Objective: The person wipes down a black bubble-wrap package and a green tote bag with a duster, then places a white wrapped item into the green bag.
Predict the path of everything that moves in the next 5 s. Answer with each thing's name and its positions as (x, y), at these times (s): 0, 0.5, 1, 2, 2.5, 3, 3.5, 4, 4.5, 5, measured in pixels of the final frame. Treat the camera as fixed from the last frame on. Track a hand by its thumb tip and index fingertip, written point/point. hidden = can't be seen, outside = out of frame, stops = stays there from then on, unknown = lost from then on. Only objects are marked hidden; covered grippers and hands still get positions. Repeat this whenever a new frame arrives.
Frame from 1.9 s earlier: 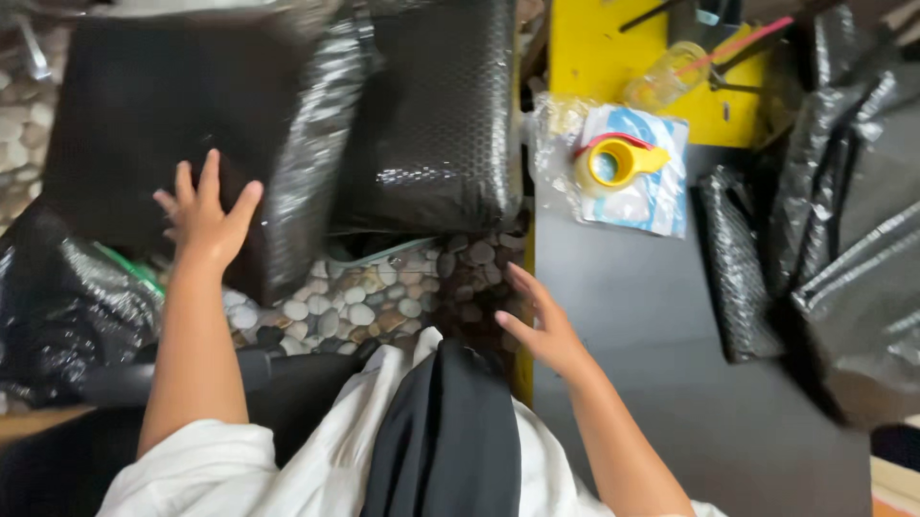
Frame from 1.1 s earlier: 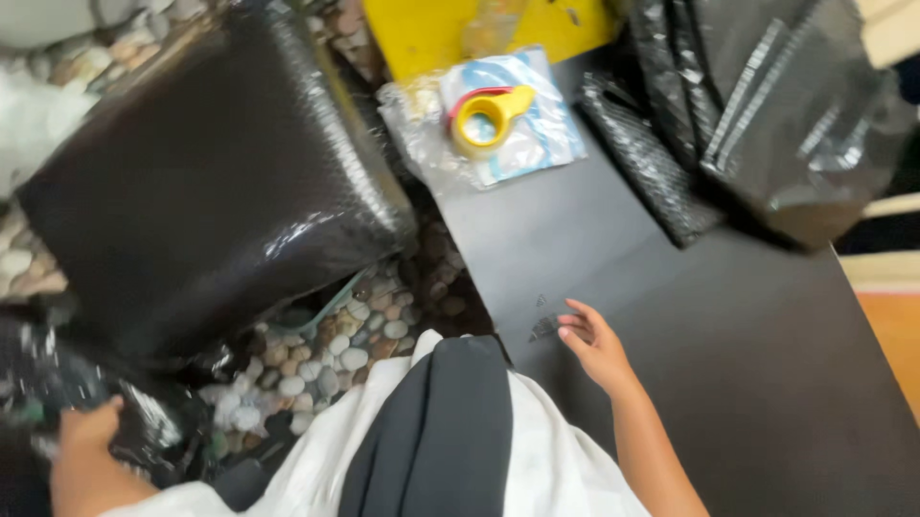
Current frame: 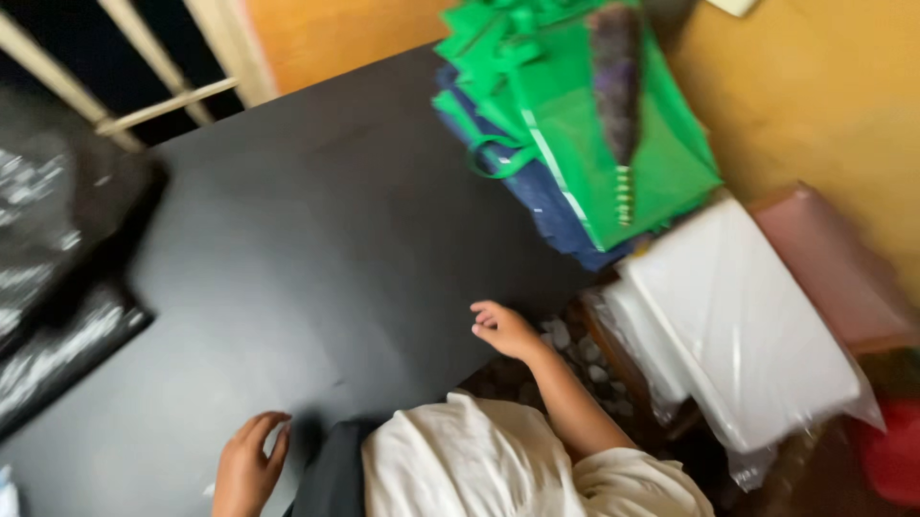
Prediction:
green tote bag with clear pocket: (611, 136) (588, 121) (563, 128) (343, 295) (347, 284) (356, 265) (234, 208) (308, 261) (339, 275) (338, 275)
feather duster: (617, 101) (626, 101) (590, 121) (581, 81) (608, 110) (608, 110) (608, 110) (608, 110) (608, 103) (537, 115)
left hand: (285, 430)/(288, 419) (370, 357)/(371, 350) (406, 316)/(407, 310) (290, 399)/(319, 395) (363, 416)/(327, 380) (342, 381)/(320, 353) (40, 337)/(18, 284) (364, 402)/(368, 382) (329, 416)/(284, 389) (271, 422)/(215, 430)
right hand: (476, 327)/(473, 308) (575, 226)/(602, 195) (536, 238)/(542, 245) (573, 202)/(589, 179) (434, 318)/(440, 275) (445, 286)/(448, 270) (445, 135)/(437, 114) (502, 228)/(495, 211) (575, 175)/(596, 156) (523, 214)/(527, 191)

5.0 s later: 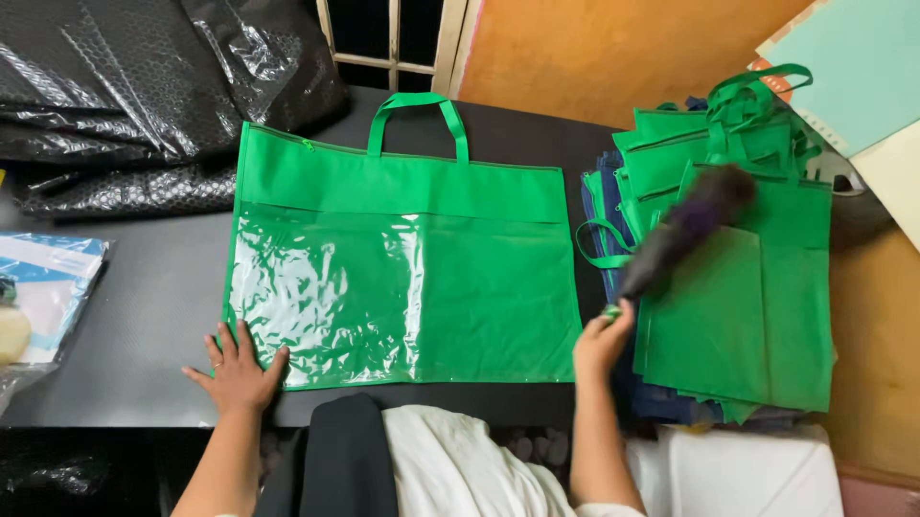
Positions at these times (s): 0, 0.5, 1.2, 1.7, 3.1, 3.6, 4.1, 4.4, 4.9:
feather duster: (673, 244) (402, 292) (371, 328) (499, 257) (353, 358) (348, 248) (386, 222) (305, 343) (373, 249)
left hand: (285, 347)/(243, 322) (284, 345)/(240, 320) (284, 344)/(240, 319) (282, 345)/(238, 319) (282, 351)/(230, 334) (291, 352)/(238, 331) (307, 371)/(246, 333) (306, 378)/(260, 349) (295, 370)/(246, 334)
right hand: (604, 320)/(620, 303) (462, 370)/(452, 354) (457, 386)/(443, 372) (511, 359)/(505, 334) (450, 376)/(438, 363) (426, 321)/(420, 302) (425, 301)/(427, 282) (406, 360)/(399, 343) (446, 331)/(445, 311)

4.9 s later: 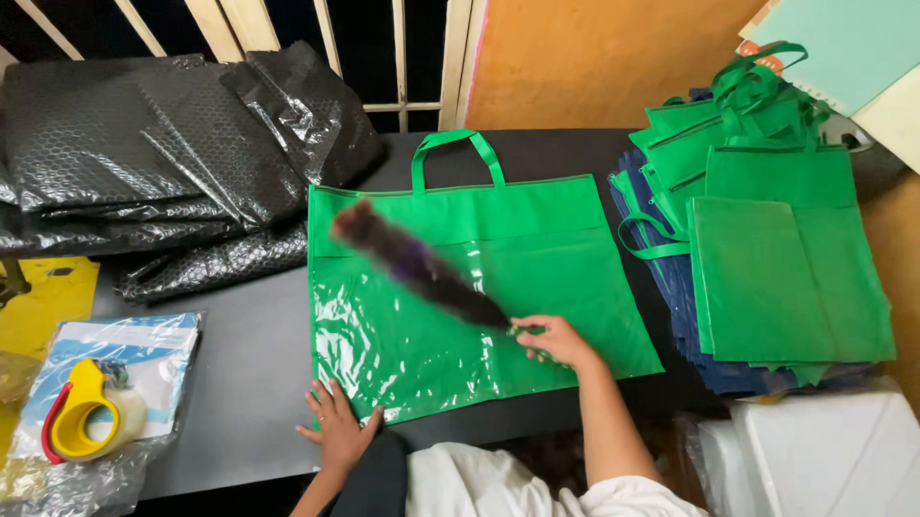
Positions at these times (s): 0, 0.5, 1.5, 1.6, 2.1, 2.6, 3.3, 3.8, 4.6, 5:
feather duster: (437, 280) (529, 248) (494, 363) (499, 318) (527, 368) (563, 266) (534, 277) (612, 222) (762, 247) (762, 247)
left hand: (382, 407)/(330, 380) (377, 401)/(331, 379) (370, 398)/(330, 381) (370, 398)/(330, 381) (370, 399)/(331, 382) (369, 398)/(330, 381) (370, 400)/(329, 383) (352, 374)/(319, 384) (325, 291)/(318, 287) (340, 307)/(335, 301)
right hand: (520, 344)/(513, 325) (577, 314)/(577, 302) (592, 354)/(581, 344) (591, 337)/(582, 326) (629, 366)/(615, 356) (630, 342)/(626, 332) (613, 336)/(608, 324) (653, 293)/(663, 280) (597, 266)/(626, 256) (596, 264)/(610, 252)

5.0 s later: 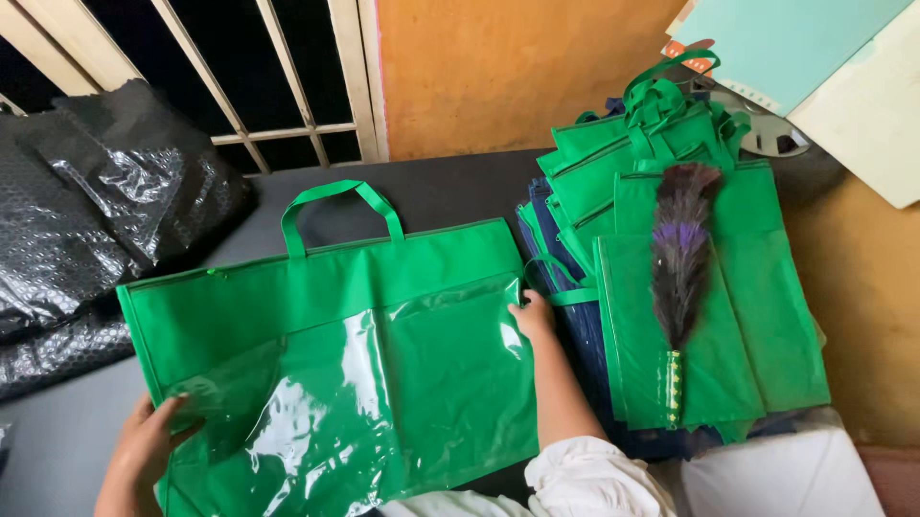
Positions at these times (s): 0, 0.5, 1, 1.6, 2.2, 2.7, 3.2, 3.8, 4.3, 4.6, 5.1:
green tote bag with clear pocket: (367, 362) (327, 224) (326, 360) (348, 375) stops
feather duster: (680, 280) (680, 280) (680, 280) (681, 274) (299, 399) (328, 284) (299, 379) (289, 412) (364, 437) (414, 300) (389, 408)
left hand: (181, 397)/(180, 388) (53, 362)/(40, 359) (11, 508)/(79, 474) outside outside outside outside outside outside stops
right hand: (507, 307)/(524, 291) (593, 264)/(600, 251) (533, 352)/(525, 327) (658, 362)/(691, 357) (438, 419)/(421, 398) (395, 344)/(389, 326) (404, 387)/(397, 377) (402, 399)/(392, 389) (471, 410)/(460, 401) (488, 363)/(484, 351) (495, 402)/(486, 392)

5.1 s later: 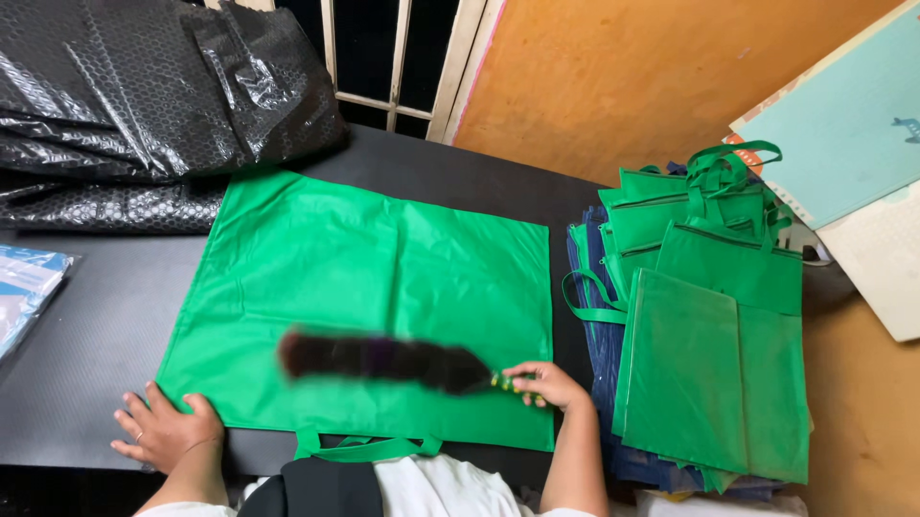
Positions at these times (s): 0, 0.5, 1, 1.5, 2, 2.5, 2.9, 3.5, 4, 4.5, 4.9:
green tote bag with clear pocket: (385, 316) (385, 316) (385, 316) (385, 316) (385, 316) (385, 316) (385, 316) (385, 316) (381, 315) (389, 305) (434, 241)
feather duster: (407, 362) (397, 369) (474, 272) (551, 307) (464, 349) (435, 359) (561, 291) (722, 336) stops
left hand: (188, 401)/(150, 385) (186, 402)/(147, 386) (188, 402)/(149, 386) (188, 403)/(148, 386) (187, 402)/(148, 385) (185, 402)/(147, 386) (186, 401)/(148, 385) (181, 398)/(141, 385) (382, 356)/(379, 333) (447, 300)/(447, 292) (450, 312)/(464, 299)
right hand: (512, 382)/(503, 372) (513, 385)/(502, 376) (543, 358)/(537, 343) (573, 391)/(572, 380) (556, 409)/(548, 396) (543, 412)/(531, 400) (590, 380)/(591, 368) (637, 400)/(664, 386) (502, 397)/(511, 364) (441, 441)/(498, 349) (545, 352)/(553, 337)

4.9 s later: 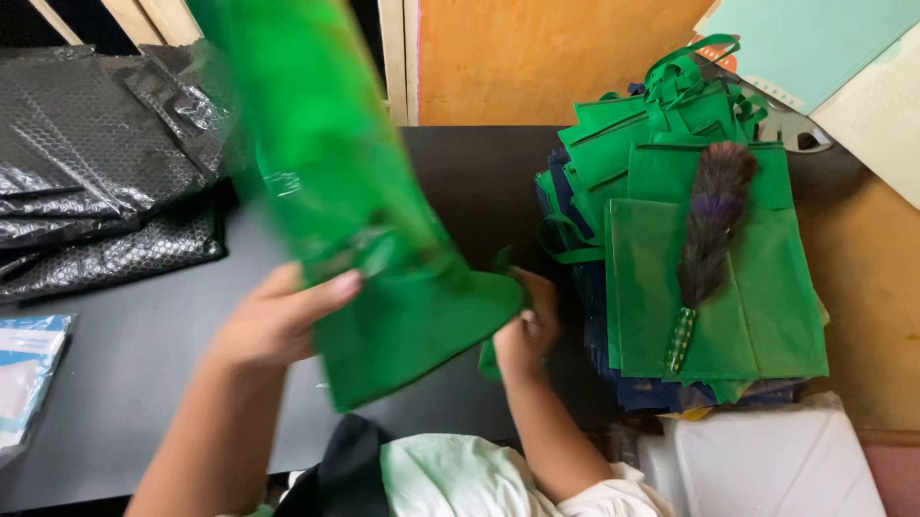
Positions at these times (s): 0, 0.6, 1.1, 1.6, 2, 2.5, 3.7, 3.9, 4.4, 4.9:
green tote bag with clear pocket: (352, 215) (374, 271) (367, 275) (364, 263) (357, 267) stops
left hand: (357, 277)/(375, 262) (219, 358)/(203, 353) (342, 409)/(313, 373) (267, 384)/(278, 353) (455, 380)/(456, 362) (487, 374)/(477, 362) (412, 401)/(398, 371) (389, 387)/(390, 370) (423, 411)/(420, 403) (372, 371)/(377, 368)
right hand: (503, 300)/(509, 284) (407, 393)/(389, 371) (520, 317)/(530, 303) (515, 347)/(514, 348) (494, 366)/(496, 364) (500, 369)/(493, 362) (479, 358)/(482, 350) (437, 377)/(435, 365) (433, 378)/(423, 366) (425, 384)/(412, 367)

